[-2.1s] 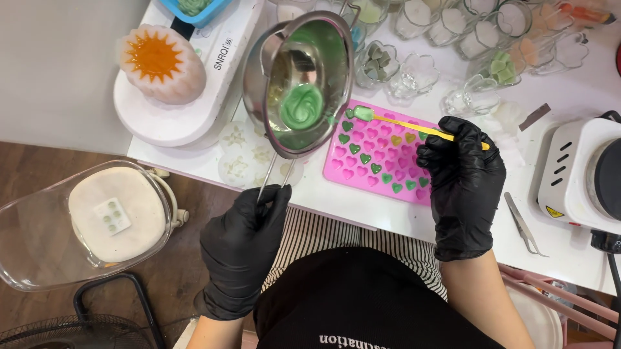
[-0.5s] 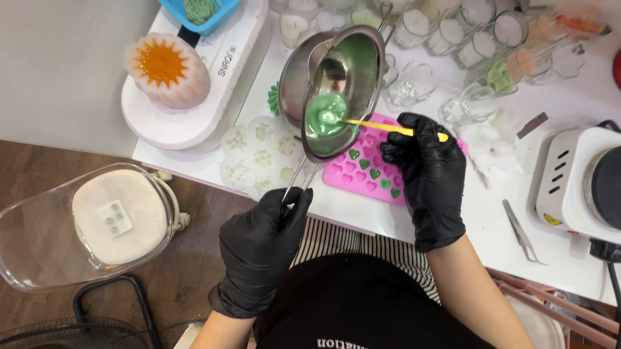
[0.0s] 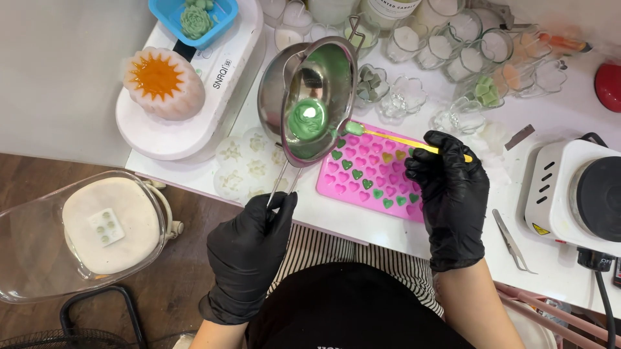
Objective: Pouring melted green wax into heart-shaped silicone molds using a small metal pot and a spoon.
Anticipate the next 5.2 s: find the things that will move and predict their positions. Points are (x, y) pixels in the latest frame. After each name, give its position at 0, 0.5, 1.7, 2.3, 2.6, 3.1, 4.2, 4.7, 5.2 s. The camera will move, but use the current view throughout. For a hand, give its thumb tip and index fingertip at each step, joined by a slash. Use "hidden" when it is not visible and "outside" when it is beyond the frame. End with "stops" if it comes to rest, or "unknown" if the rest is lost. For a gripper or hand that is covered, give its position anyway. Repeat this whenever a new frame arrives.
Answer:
small steel melting pot: (310, 99) (306, 98) (324, 99) (303, 92) (304, 95) (314, 100) (311, 94) (312, 94) (334, 104)
long gold spoon: (408, 142) (416, 143) (388, 135) (414, 140) (414, 145) (413, 133) (422, 148) (422, 148) (396, 133)
left hand: (290, 201)/(277, 197) (287, 201)/(275, 198) (299, 201)/(286, 197) (284, 196)/(274, 193) (285, 200)/(273, 196) (293, 200)/(280, 197) (290, 197)/(278, 193) (291, 196)/(279, 192) (303, 204)/(290, 200)
right hand: (453, 148)/(434, 140) (454, 154)/(447, 142) (432, 138)/(412, 132) (450, 149)/(439, 138) (448, 158)/(444, 146) (459, 144)/(444, 131) (462, 157)/(447, 146) (458, 161)/(454, 147) (435, 144)/(426, 129)

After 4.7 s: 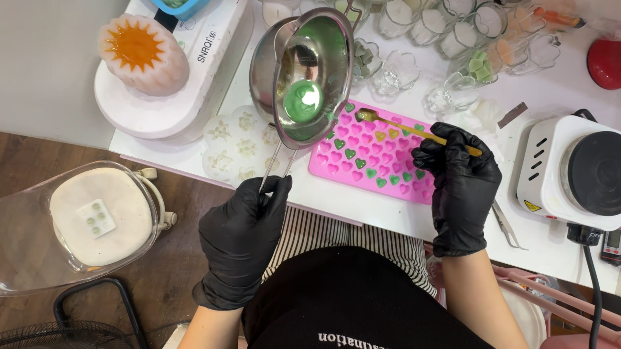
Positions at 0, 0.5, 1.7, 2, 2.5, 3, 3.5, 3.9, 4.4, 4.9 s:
small steel melting pot: (304, 77) (328, 87) (309, 78) (312, 80) (332, 87) (309, 78) (310, 79) (314, 81) (338, 88) (305, 74)
long gold spoon: (419, 133) (392, 118) (418, 133) (420, 130) (384, 120) (411, 126) (419, 133) (423, 125) (390, 124) (415, 129)
left hand: (285, 185)/(272, 181) (297, 193)/(283, 189) (285, 183)/(271, 181) (289, 183)/(274, 184) (300, 192)/(286, 190) (285, 183)/(272, 181) (286, 186)/(272, 181) (288, 186)/(275, 184) (304, 193)/(293, 190) (282, 182)/(267, 179)
right hand: (456, 145)/(452, 131) (432, 128)/(423, 113) (450, 145)/(444, 133) (459, 138)/(445, 129) (424, 122)/(407, 114) (456, 131)/(436, 123) (455, 144)/(448, 131) (464, 134)/(447, 123) (433, 126)/(414, 118) (459, 136)/(441, 127)

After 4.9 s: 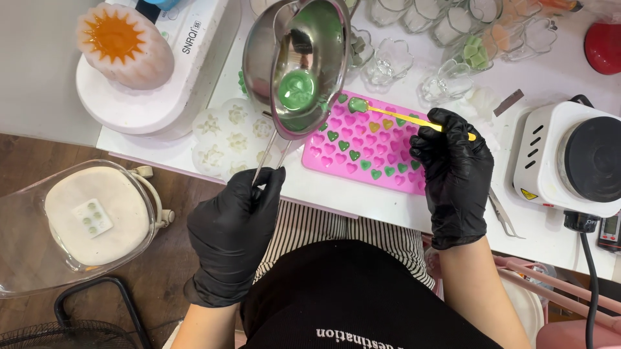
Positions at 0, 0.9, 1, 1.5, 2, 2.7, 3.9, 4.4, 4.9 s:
small steel melting pot: (299, 64) (319, 74) (327, 79) (331, 81) (313, 73) (331, 79) (320, 78) (333, 82) (324, 76)
long gold spoon: (412, 120) (408, 115) (401, 113) (398, 129) (422, 136) (393, 119) (424, 142) (401, 115) (403, 123)
left hand: (277, 175)/(262, 173) (292, 183)/(276, 180) (296, 186)/(281, 182) (298, 187)/(286, 182) (286, 180)/(272, 178) (297, 189)/(285, 182) (290, 184)/(277, 181) (298, 190)/(285, 181) (292, 185)/(280, 176)
right hand: (458, 126)/(439, 117) (454, 126)/(438, 113) (441, 123)/(427, 110) (444, 136)/(422, 125) (459, 149)/(449, 134) (429, 130)/(417, 113) (460, 156)/(451, 141) (440, 128)/(428, 112) (450, 132)/(430, 119)

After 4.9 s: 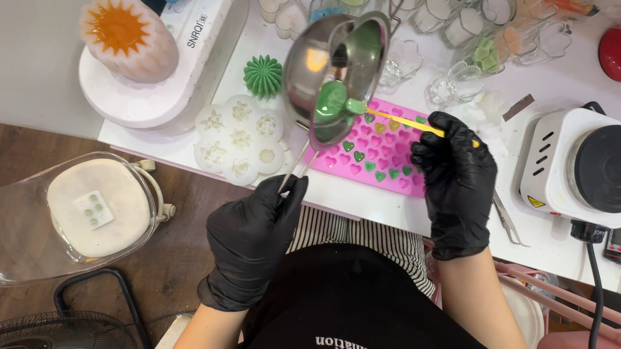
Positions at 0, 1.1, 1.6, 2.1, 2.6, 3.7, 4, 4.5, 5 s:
small steel melting pot: (336, 76) (334, 71) (353, 84) (336, 76) (321, 70) (318, 77) (364, 97) (414, 117) (410, 110)
long gold spoon: (412, 124) (434, 131) (407, 118) (424, 125) (431, 134) (400, 98) (436, 111) (525, 143) (463, 143)
left hand: (299, 186)/(288, 177) (298, 181)/(286, 176) (308, 191)/(296, 180) (298, 184)/(288, 176) (288, 182)/(275, 176) (288, 192)/(272, 185) (317, 205)/(302, 195) (351, 214)/(342, 203) (349, 209)/(339, 201)
right hand: (461, 136)/(439, 122) (478, 142)/(461, 131) (447, 124)/(431, 111) (473, 132)/(450, 121) (474, 142)/(458, 131) (443, 106)/(432, 88) (482, 121)/(472, 113) (594, 161)/(585, 151) (510, 155)/(503, 143)

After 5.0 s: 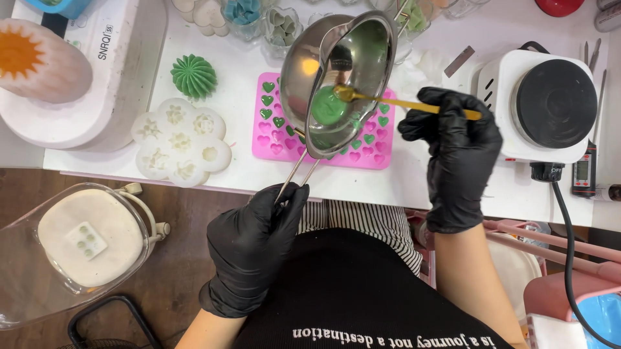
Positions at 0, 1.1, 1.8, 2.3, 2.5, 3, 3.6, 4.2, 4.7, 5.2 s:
small steel melting pot: (339, 80) (324, 89) (306, 81) (311, 82) (320, 83) (326, 86) (284, 82) (280, 86) (313, 99) (341, 99)
long gold spoon: (408, 104) (401, 128) (416, 139) (420, 136) (416, 124) (379, 119) (397, 140) (399, 143) (389, 143) (397, 133)
left hand: (300, 193)/(286, 187) (290, 192)/(279, 184) (278, 184)/(265, 180) (282, 184)/(268, 179) (287, 184)/(273, 180) (289, 191)/(277, 183) (263, 187)/(248, 186) (260, 188)/(244, 188) (281, 201)/(265, 195) (297, 205)/(286, 192)
right hand: (453, 107)/(447, 96) (448, 125)/(428, 122) (460, 141)/(442, 135) (462, 139)/(446, 132) (465, 129)/(446, 119) (425, 116)/(406, 111) (438, 139)/(420, 135) (437, 145)/(432, 137) (433, 150)/(415, 140) (444, 139)/(426, 130)

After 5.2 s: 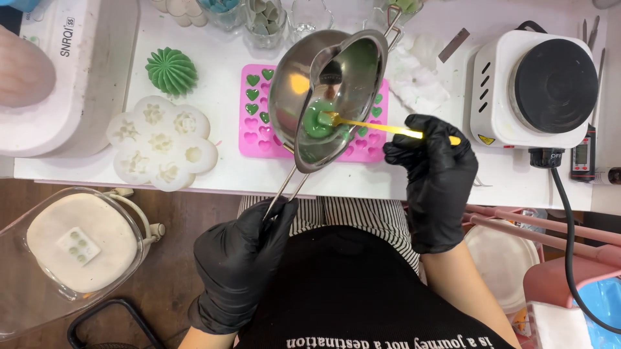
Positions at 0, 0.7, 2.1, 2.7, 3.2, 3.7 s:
small steel melting pot: (328, 97) (305, 79) (274, 67) (305, 82) (466, 133) (614, 119)
long gold spoon: (390, 129) (427, 143) (433, 158) (457, 135) (524, 150) (614, 170)
left hand: (287, 211)/(274, 199) (275, 194)/(258, 187) (255, 195)/(236, 190) (275, 212)/(262, 201) (382, 229)/(362, 222) (479, 213)/(460, 202)
right hand: (440, 135)/(421, 124) (472, 149)/(455, 141) (467, 172)/(464, 168) (514, 151)/(493, 147) unknown

